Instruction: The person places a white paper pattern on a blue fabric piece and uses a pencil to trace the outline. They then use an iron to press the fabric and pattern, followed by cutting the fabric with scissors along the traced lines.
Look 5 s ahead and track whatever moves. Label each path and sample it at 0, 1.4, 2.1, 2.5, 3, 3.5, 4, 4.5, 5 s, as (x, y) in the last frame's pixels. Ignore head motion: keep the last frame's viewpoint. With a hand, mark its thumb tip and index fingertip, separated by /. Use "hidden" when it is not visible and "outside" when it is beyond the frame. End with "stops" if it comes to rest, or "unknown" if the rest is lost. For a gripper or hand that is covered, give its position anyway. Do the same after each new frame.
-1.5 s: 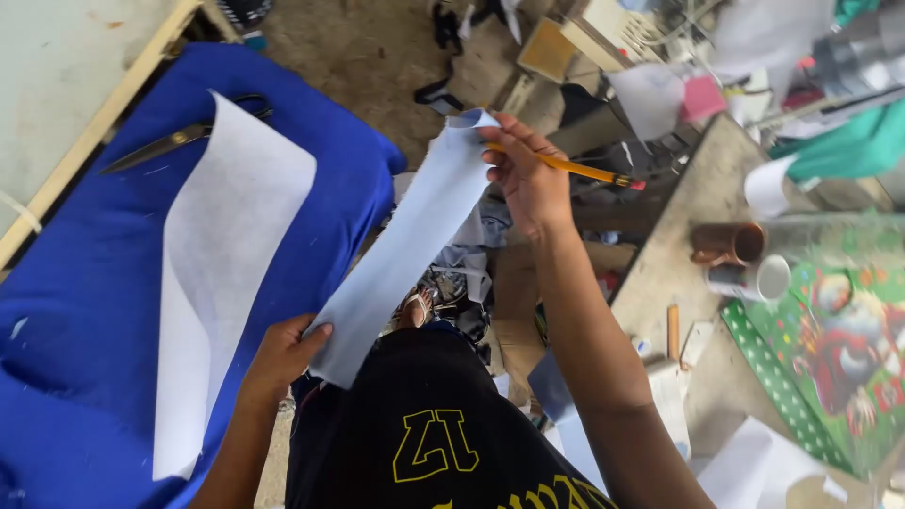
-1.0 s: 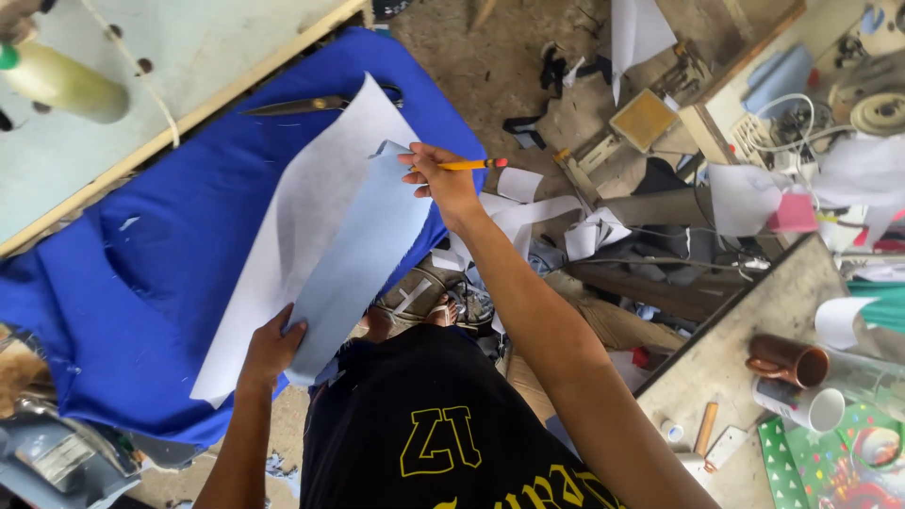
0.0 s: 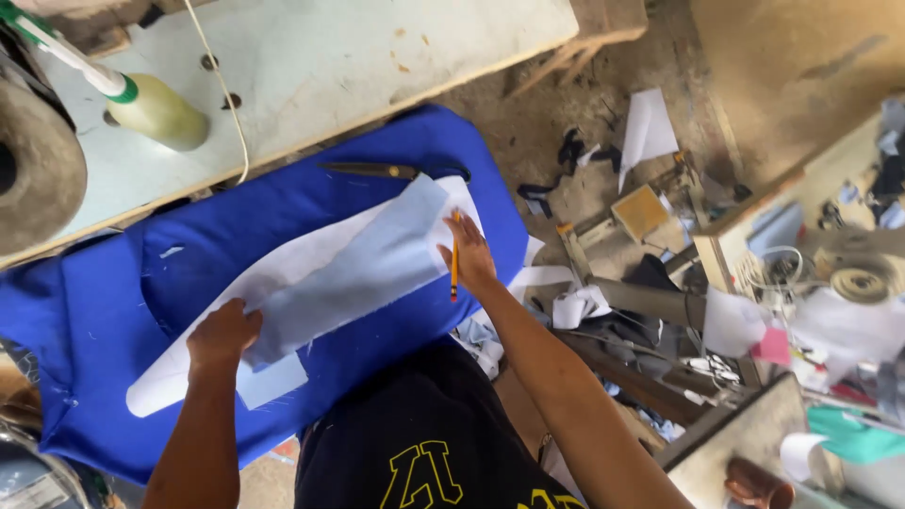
light blue fabric strip: (346, 276) (354, 285) (340, 306) (262, 441) (314, 322) (331, 314) (286, 267) (335, 280) (333, 286)
white paper pattern: (290, 269) (290, 269) (306, 309) (335, 260) (299, 273) (299, 273) (299, 273) (310, 250) (322, 242)
yellow pencil: (455, 269) (389, 328) (412, 290) (191, 387) (335, 280) (376, 281) (396, 253) (438, 209) (354, 199)
left hand: (259, 312)/(241, 303) (317, 312)/(322, 306) (307, 310)/(311, 312) (242, 345)/(228, 331) (245, 336)/(234, 333) (259, 329)/(245, 316) (137, 336)/(135, 340) (194, 372)/(190, 372) (203, 379)/(194, 379)
right hand: (438, 242)/(442, 217) (341, 334)/(337, 326) (335, 307)/(330, 302) outside/(163, 486) (330, 294)/(344, 289) (367, 295)/(374, 283) (403, 258)/(403, 235) (444, 212)/(448, 199) (372, 207)/(380, 206)

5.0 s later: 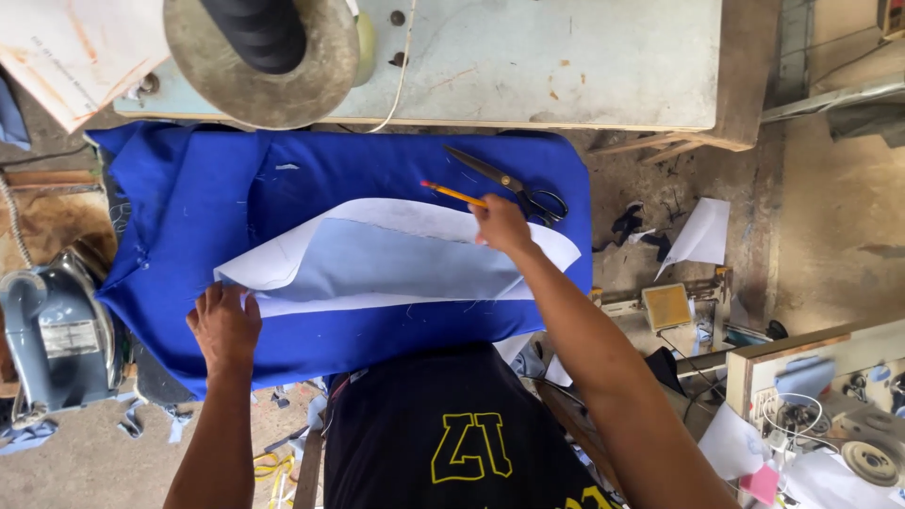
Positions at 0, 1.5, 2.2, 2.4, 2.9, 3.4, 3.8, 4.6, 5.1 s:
light blue fabric strip: (403, 264) (373, 260) (393, 259) (392, 257) (403, 260) stops
white paper pattern: (403, 219) (382, 215) (382, 215) (382, 215) (382, 215) (382, 215) (382, 215) (377, 219) (343, 219)
yellow pencil: (457, 195) (543, 262) (550, 248) (556, 248) (577, 250) (595, 228) (524, 219) (524, 226) (544, 277)
left hand: (250, 298)/(243, 295) (305, 274)/(305, 241) (314, 274)/(301, 241) (313, 274)/(300, 242) (321, 280)/(297, 246) (322, 279)/(295, 244) (307, 259)/(295, 232) (255, 211)/(251, 207) (216, 303)/(217, 281)
right hand: (471, 209)/(476, 211) (533, 273)/(532, 268) (531, 263)/(547, 261) (537, 264)/(549, 260) (567, 258)/(565, 256) (586, 231)/(587, 222) (513, 235)/(522, 211) (517, 247)/(522, 239) (531, 280)/(533, 273)

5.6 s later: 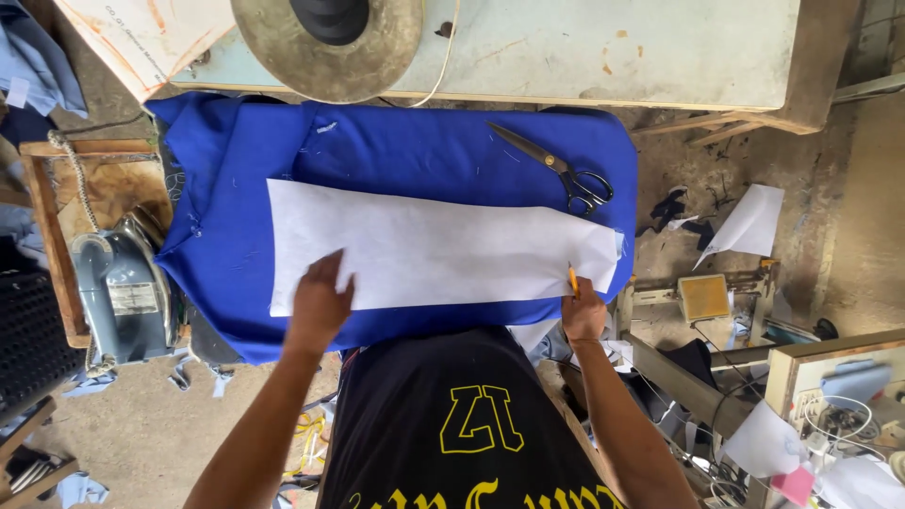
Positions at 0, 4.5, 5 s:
white paper pattern: (431, 252) hidden (334, 296)
yellow pencil: (573, 280) (440, 260) (506, 288)
right hand: (571, 290)/(573, 282) (425, 267)/(412, 256) (499, 312)/(474, 289)

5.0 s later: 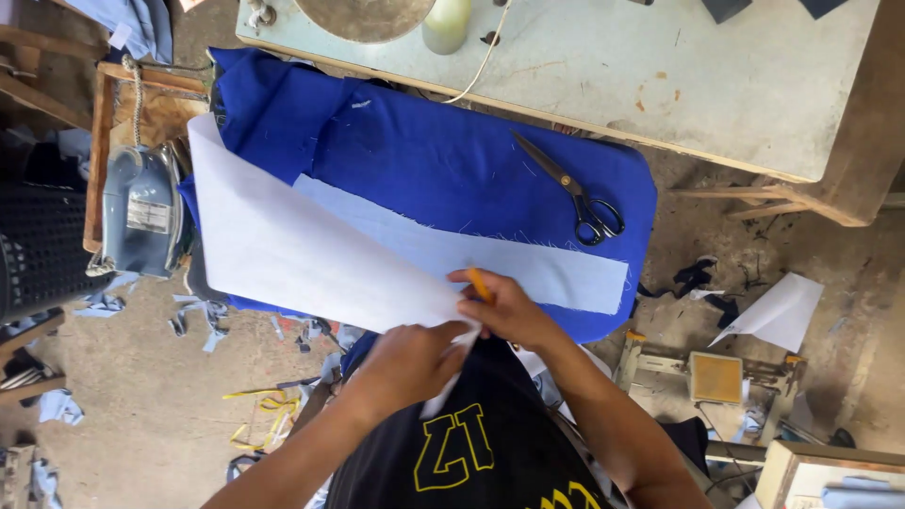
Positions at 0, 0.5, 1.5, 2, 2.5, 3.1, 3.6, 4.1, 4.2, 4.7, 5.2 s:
light blue fabric strip: (464, 257) (464, 257) (464, 257) (464, 257) (464, 257) (464, 257) (464, 257) (464, 257) (464, 257) (570, 260) (585, 265)
white paper pattern: (311, 254) (397, 250) (442, 274) (406, 255) (373, 227) (405, 254) (402, 252) (410, 253) (402, 252) (411, 250) (413, 256)
yellow pencil: (478, 286) (557, 263) (655, 306) (599, 256) (603, 228) (575, 240) (571, 237) (597, 275) (594, 300) (617, 285) (598, 269)
left hand: (460, 355)/(468, 329) (291, 277)/(315, 286) (333, 290)/(341, 287) (294, 279)/(295, 269) (241, 230)/(247, 223) (277, 282)/(282, 281) (366, 250)/(356, 219) (393, 247)/(382, 210) (392, 247)/(380, 211) (397, 242)/(379, 203) (401, 246)/(385, 204)
right hand: (464, 307)/(448, 282) (544, 286)/(548, 269) (636, 312)/(661, 335) (582, 267)/(610, 289) (579, 242)/(594, 242) (568, 256)/(576, 261) (565, 253)/(575, 258) (588, 296)/(602, 293) (594, 322)/(598, 318) (607, 296)/(620, 307) (598, 276)/(608, 275)

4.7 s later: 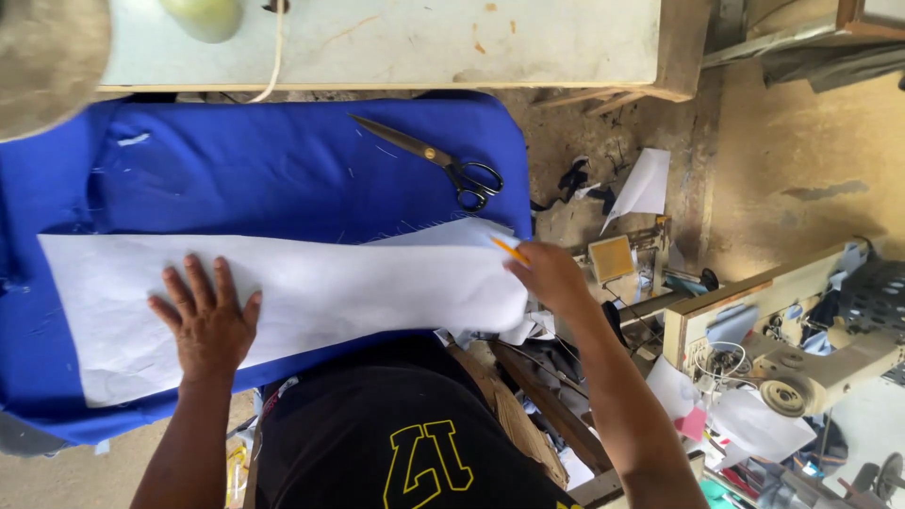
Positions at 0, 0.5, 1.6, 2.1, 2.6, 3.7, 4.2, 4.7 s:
light blue fabric strip: (460, 235) (481, 224) (512, 243) (512, 243) (504, 245) (511, 238) stops
white paper pattern: (283, 300) (290, 297) (299, 285) (299, 285) (314, 275) (305, 288) stops
yellow pencil: (511, 252) (490, 229) (350, 314) (495, 256) (520, 259) (497, 264) (508, 256) (411, 266)
left hand: (262, 295)/(219, 257) (270, 295)/(227, 257) (274, 301)/(240, 259) (331, 307)/(318, 259) stops
right hand: (505, 266)/(520, 271) (491, 236)/(500, 232) (365, 325)/(352, 293) (481, 261)/(493, 244) (513, 258)/(517, 251) (482, 275)/(499, 269) (489, 267)/(503, 270) (414, 278)/(407, 260)

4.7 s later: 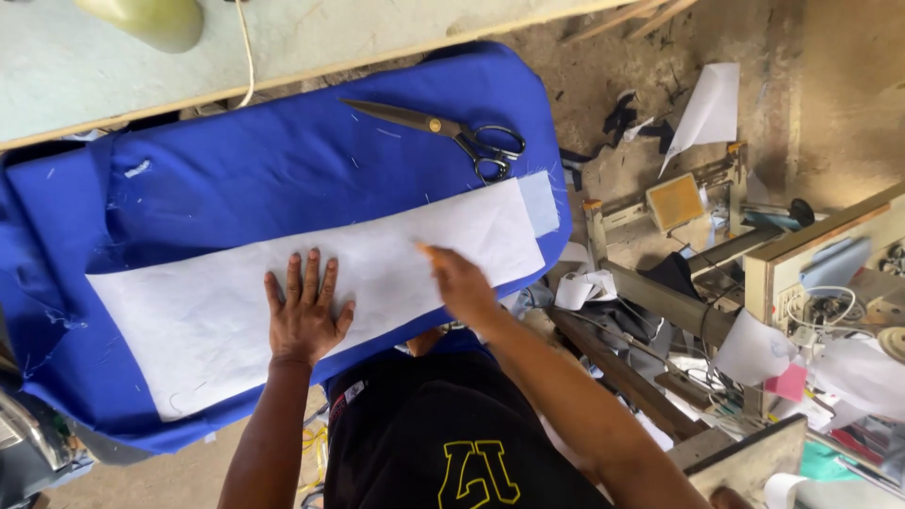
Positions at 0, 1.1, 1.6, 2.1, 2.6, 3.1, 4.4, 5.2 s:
yellow pencil: (427, 250) (352, 274) (355, 269) (352, 271) (344, 265) (352, 265) (344, 270) (400, 265)
blue-gray clothes iron: (21, 445) (21, 445) outside outside (196, 340) (144, 334) (222, 353) (228, 355)
left hand: (351, 301)/(336, 258) (123, 325)/(62, 292) outside outside (221, 334)/(175, 314) (169, 321)/(115, 303) (263, 321)/(211, 301) (266, 312)/(220, 295)
right hand: (432, 262)/(422, 244) (345, 316)/(357, 247) (343, 314)/(362, 244) (345, 313)/(359, 242) (343, 310)/(353, 244) (346, 311)/(357, 239) (338, 313)/(353, 241) (379, 275)/(387, 229)

